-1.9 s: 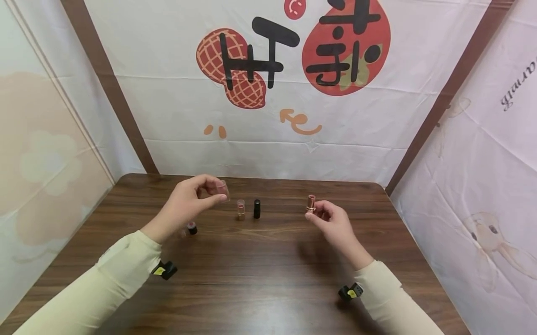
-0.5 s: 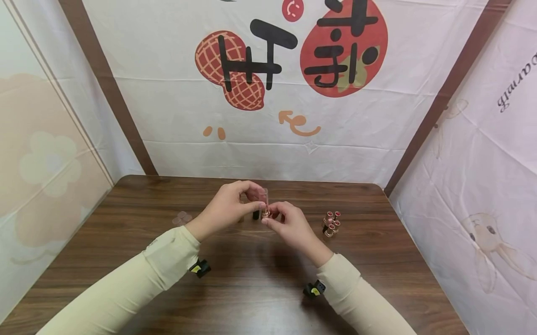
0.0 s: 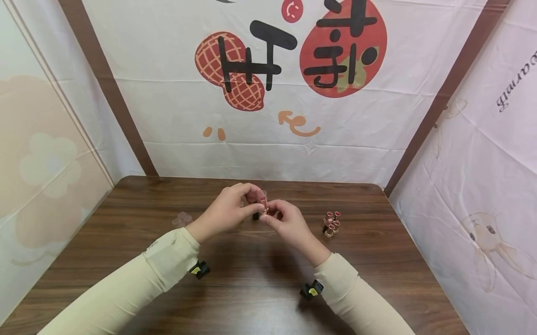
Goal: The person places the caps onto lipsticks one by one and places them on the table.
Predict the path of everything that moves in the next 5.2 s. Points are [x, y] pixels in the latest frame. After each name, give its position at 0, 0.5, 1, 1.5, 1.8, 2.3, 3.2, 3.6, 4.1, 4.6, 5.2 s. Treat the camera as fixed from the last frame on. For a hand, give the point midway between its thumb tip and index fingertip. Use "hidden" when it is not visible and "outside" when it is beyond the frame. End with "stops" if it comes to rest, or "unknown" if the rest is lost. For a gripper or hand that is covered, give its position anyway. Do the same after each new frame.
left hand: [253, 203] [254, 206] [248, 206] [232, 215] [222, 214] [213, 213] [191, 202] [180, 198] [173, 198] [168, 206] [166, 220]
right hand: [250, 214] [250, 216] [249, 214] [256, 206] [257, 209] [256, 213] [259, 207] [265, 206] [268, 211] [275, 207] [304, 196]

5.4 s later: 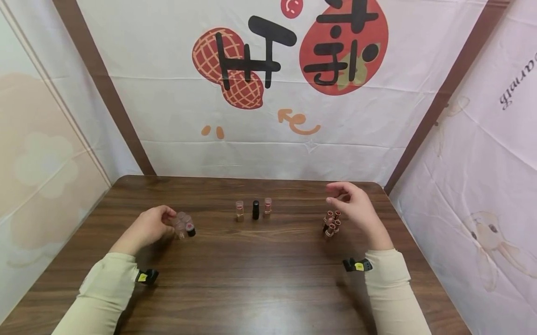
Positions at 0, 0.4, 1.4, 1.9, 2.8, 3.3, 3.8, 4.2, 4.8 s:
clear lipstick cap: [174, 221] [174, 221] [170, 204] [192, 202] [201, 205] [209, 206] [223, 214] [235, 224] [244, 232]
rose gold lipstick: [336, 217] [336, 217] [335, 217] [336, 216] [340, 188] [309, 195] [271, 219] [256, 235] [249, 247]
left hand: [165, 223] [167, 225] [163, 207] [184, 203] [194, 205] [202, 208] [216, 218] [229, 226] [237, 234]
right hand: [316, 194] [329, 204] [322, 221] [324, 221] [325, 196] [295, 204] [259, 227] [245, 242] [237, 251]

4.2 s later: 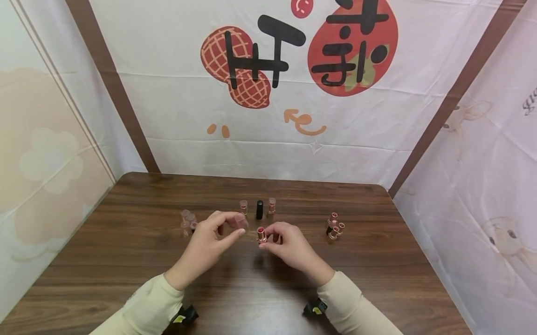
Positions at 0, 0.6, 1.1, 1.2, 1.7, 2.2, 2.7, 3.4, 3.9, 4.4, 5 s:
clear lipstick cap: [241, 223] [250, 232] [251, 234] [252, 235] [254, 239] [254, 239] [252, 239] [273, 216] [286, 204] [283, 203] [282, 205]
rose gold lipstick: [262, 235] [254, 248] [254, 248] [254, 248] [255, 247] [254, 246] [253, 245] [270, 223] [283, 210] stops
left hand: [234, 225] [242, 234] [243, 237] [244, 238] [245, 242] [246, 243] [244, 244] [240, 235] [231, 231] [196, 202] [170, 202]
right hand: [249, 242] [241, 251] [240, 251] [241, 251] [241, 251] [242, 251] [240, 251] [258, 229] [270, 213] stops

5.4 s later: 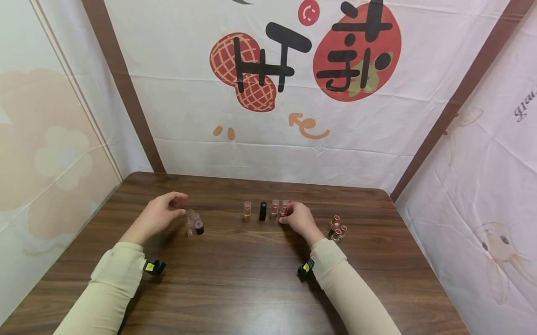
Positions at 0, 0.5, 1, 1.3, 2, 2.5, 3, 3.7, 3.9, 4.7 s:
clear lipstick cap: [190, 214] [190, 214] [190, 214] [190, 214] [187, 208] [176, 191] [195, 194] [203, 197] [204, 197] [210, 199]
rose gold lipstick: [342, 232] [342, 232] [342, 232] [342, 232] [342, 232] [342, 232] [343, 231] [343, 229] [346, 225] [324, 218]
left hand: [176, 204] [178, 208] [182, 213] [183, 215] [180, 209] [171, 192] [189, 193] [197, 197] [198, 198] [205, 199]
right hand: [271, 215] [279, 207] [292, 210] [305, 211] [335, 216] [335, 225] [329, 234] [330, 233] [334, 227] [310, 223]

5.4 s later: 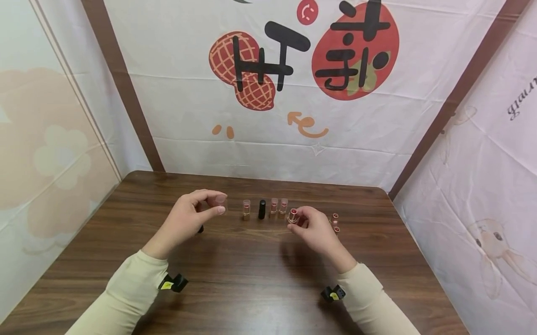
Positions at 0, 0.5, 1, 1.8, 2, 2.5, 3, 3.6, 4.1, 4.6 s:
clear lipstick cap: [221, 203] [230, 208] [237, 210] [247, 220] [249, 223] [251, 230] [253, 229] [250, 225] [249, 217] [245, 217]
rose gold lipstick: [293, 217] [273, 218] [266, 224] [250, 239] [250, 239] [252, 239] [253, 236] [251, 232] [249, 224] [245, 224]
left hand: [214, 204] [224, 210] [230, 213] [240, 222] [241, 224] [243, 232] [245, 233] [242, 230] [227, 215] [198, 201]
right hand: [279, 223] [261, 225] [253, 231] [238, 243] [238, 243] [239, 242] [240, 240] [238, 236] [236, 228] [233, 227]

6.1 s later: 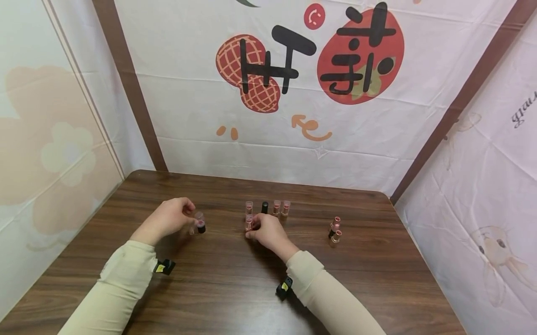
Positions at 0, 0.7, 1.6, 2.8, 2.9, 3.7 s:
clear lipstick cap: [191, 227] [193, 225] [193, 224] [197, 205] [199, 204] [208, 207]
left hand: [186, 216] [182, 229] [184, 230] [192, 211] [193, 211] [203, 212]
right hand: [238, 230] [261, 226] [320, 224] [324, 242] stops

